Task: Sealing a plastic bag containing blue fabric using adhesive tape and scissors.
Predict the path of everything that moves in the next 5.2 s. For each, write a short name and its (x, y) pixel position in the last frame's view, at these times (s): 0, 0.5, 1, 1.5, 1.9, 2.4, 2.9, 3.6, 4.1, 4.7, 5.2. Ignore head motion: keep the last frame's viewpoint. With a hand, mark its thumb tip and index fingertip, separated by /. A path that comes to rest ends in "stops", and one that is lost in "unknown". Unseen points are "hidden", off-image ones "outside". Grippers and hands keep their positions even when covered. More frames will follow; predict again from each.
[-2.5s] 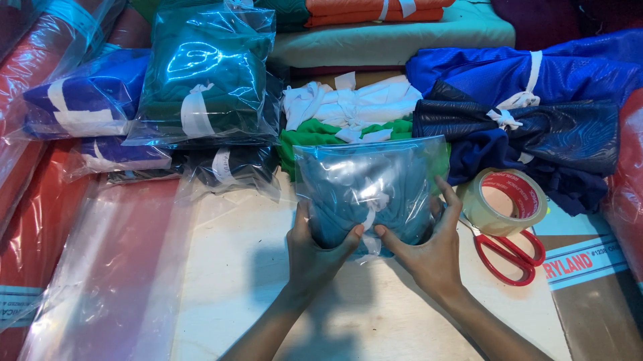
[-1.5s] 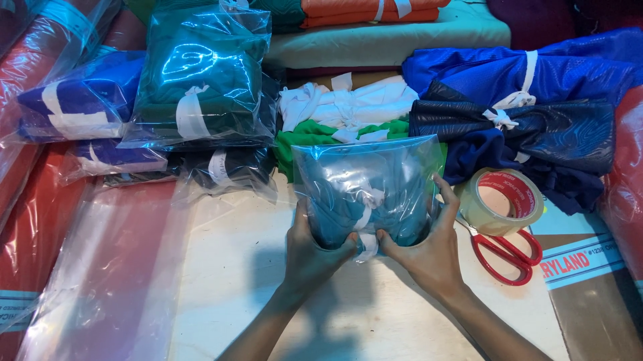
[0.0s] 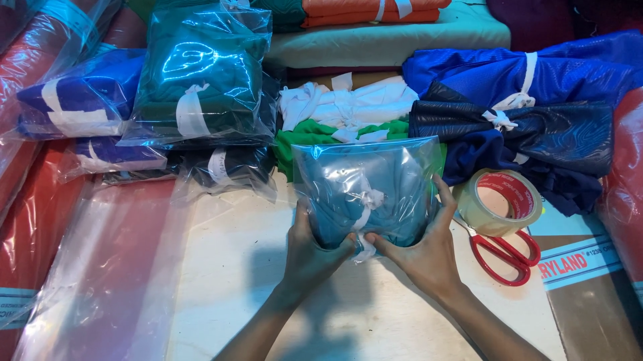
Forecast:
clear plastic bag of teal-blue fabric: (368, 200) (366, 197) (367, 198) (366, 199) (365, 196) (363, 193) (365, 197) (366, 198) (365, 196) (370, 213) (363, 239)
left hand: (361, 233)/(327, 201) (366, 232)/(322, 187) (364, 229)/(327, 199) (367, 227)/(325, 204) (370, 234)/(326, 188) (324, 212)/(308, 174) (311, 201)/(309, 170) (311, 204)/(308, 173) (322, 209)/(310, 171) (307, 193)/(321, 179) (316, 194)/(319, 214)
right hand: (366, 237)/(439, 173) (373, 235)/(439, 172) (373, 236)/(438, 173) (373, 232)/(440, 176) (372, 232)/(436, 170) (413, 207)/(412, 177) (410, 210)/(403, 186) (408, 211)/(403, 183) (414, 216)/(403, 181) (435, 203)/(411, 187) (412, 196)/(405, 192)

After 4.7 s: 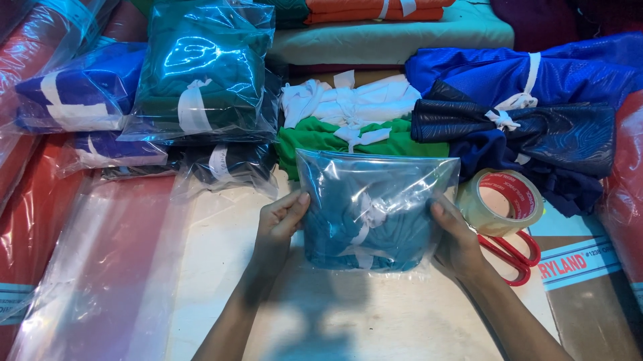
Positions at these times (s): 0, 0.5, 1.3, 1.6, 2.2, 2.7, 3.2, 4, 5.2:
clear plastic bag of teal-blue fabric: (373, 213) (366, 238) (372, 211) (373, 193) (380, 214) (367, 210) (365, 209) (366, 211) (370, 199)
left hand: (310, 191)/(324, 178) (319, 192)/(321, 213) (325, 211)/(324, 183) (313, 201)/(299, 170) (325, 219)/(354, 194) (289, 188)/(321, 183) (309, 187)/(323, 183) (321, 207)/(323, 202) (337, 221)/(332, 192)
right hand: (438, 203)/(414, 187) (414, 195)/(407, 192) (431, 188)/(410, 174) (420, 207)/(414, 179) (399, 249)/(385, 212) (413, 225)/(414, 176) (406, 226)/(411, 178) (411, 220)/(408, 177) (423, 213)/(413, 175)

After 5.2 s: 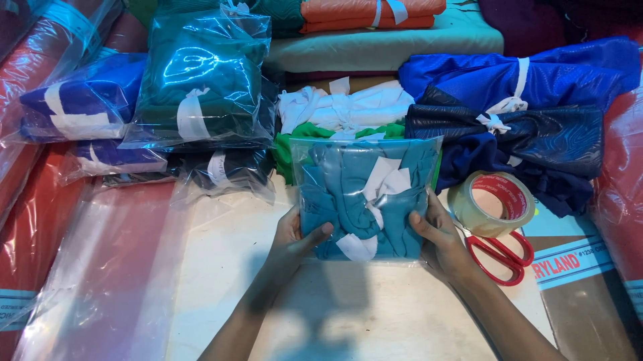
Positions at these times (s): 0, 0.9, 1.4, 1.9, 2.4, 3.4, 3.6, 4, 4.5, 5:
clear plastic bag of teal-blue fabric: (364, 202) (365, 206) (358, 196) (368, 188) (380, 181) (370, 231) (346, 222) (356, 219) (351, 203) (355, 200)
left hand: (331, 223)/(327, 196) (320, 214)/(322, 185) (323, 213)/(321, 199) (328, 214)/(333, 187) (306, 210)/(299, 175) (381, 315)/(358, 242) (336, 286)/(324, 218) (320, 263)/(300, 220) (327, 222)/(296, 187) (311, 227)/(291, 184)
right hand: (415, 214)/(405, 178) (403, 217)/(401, 187) (389, 227)/(392, 188) (424, 197)/(408, 191) (426, 197)/(416, 186) (371, 268)/(404, 221) (410, 230)/(399, 205) (430, 190)/(423, 179) (436, 194)/(437, 183) (431, 203)/(429, 173)

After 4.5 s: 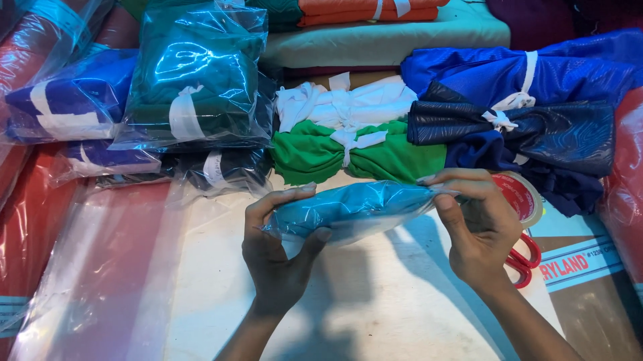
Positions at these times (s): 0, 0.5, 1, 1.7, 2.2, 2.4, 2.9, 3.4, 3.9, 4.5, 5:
clear plastic bag of teal-blue fabric: (352, 210) (356, 206) (355, 206) (359, 208) (343, 215) (327, 221) (353, 238) (354, 235) (350, 240) (340, 244) (343, 242)
left hand: (325, 231)/(293, 193) (308, 236)/(288, 190) (280, 218)/(288, 193) (329, 237)/(311, 197) (299, 237)/(285, 205) (258, 222)/(258, 208) (300, 195)/(302, 203) (315, 198)/(306, 197) (298, 217)/(300, 190) (330, 176)/(350, 175) (382, 180)/(374, 179)
right hand: (441, 199)/(442, 188) (436, 209)/(434, 177) (439, 188)/(438, 184) (464, 181)/(442, 172) (439, 193)/(446, 192) (497, 168)/(485, 179) (410, 189)/(418, 196) (425, 178)/(415, 181) (411, 177)/(394, 170) (394, 171)/(385, 177) (388, 173)/(389, 178)

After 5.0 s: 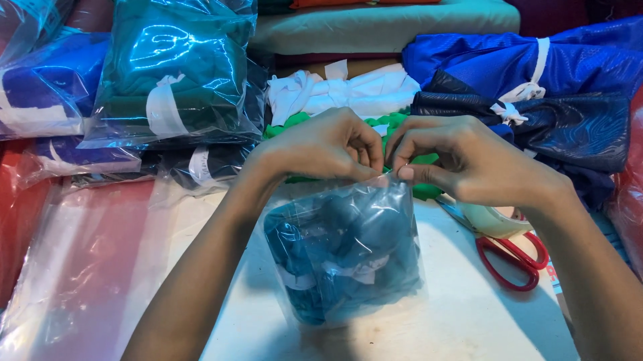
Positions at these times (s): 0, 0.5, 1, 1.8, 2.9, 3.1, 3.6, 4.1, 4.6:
clear plastic bag of teal-blue fabric: (344, 252) (343, 248) (346, 246) (343, 236) (350, 223) (346, 228) (348, 240) stops
left hand: (387, 182)/(378, 181) (375, 176)/(370, 177) (356, 186)/(339, 203) (339, 182)/(338, 184) (338, 176)/(328, 183) (334, 179)/(330, 182) (335, 183)/(330, 186) (333, 184)/(332, 187) (338, 172)/(337, 176)
right hand: (395, 176)/(395, 180) (390, 175)/(394, 181) (398, 167)/(398, 175) (402, 161)/(398, 160) (411, 148)/(408, 157) (419, 133)/(412, 173) (403, 164)/(401, 168) (406, 158)/(400, 166) (395, 165)/(387, 172)

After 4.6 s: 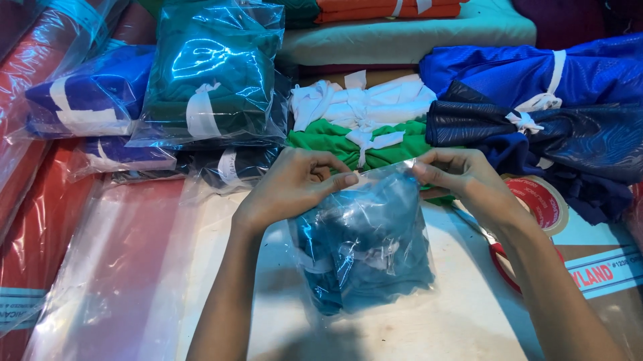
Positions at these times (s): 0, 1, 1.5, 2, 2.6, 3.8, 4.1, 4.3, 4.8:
clear plastic bag of teal-blue fabric: (362, 242) (358, 257) (356, 257) (354, 255) (359, 257) (376, 259) (382, 258) (381, 257) (356, 179)
left hand: (357, 174)/(355, 178) (389, 174)/(381, 179) (381, 168)/(371, 178) (380, 162)/(369, 174) (383, 155)/(379, 176) (386, 180)/(387, 190) (369, 173)/(348, 215) (372, 199)/(352, 220) (324, 154)/(325, 156)
right hand: (410, 170)/(402, 176) (376, 196)/(386, 194) (374, 194)/(379, 199) (380, 208)/(390, 216) (379, 199)/(387, 201) (412, 174)/(411, 185) (423, 167)/(416, 179) (422, 164)/(413, 176) (428, 191)/(429, 186)

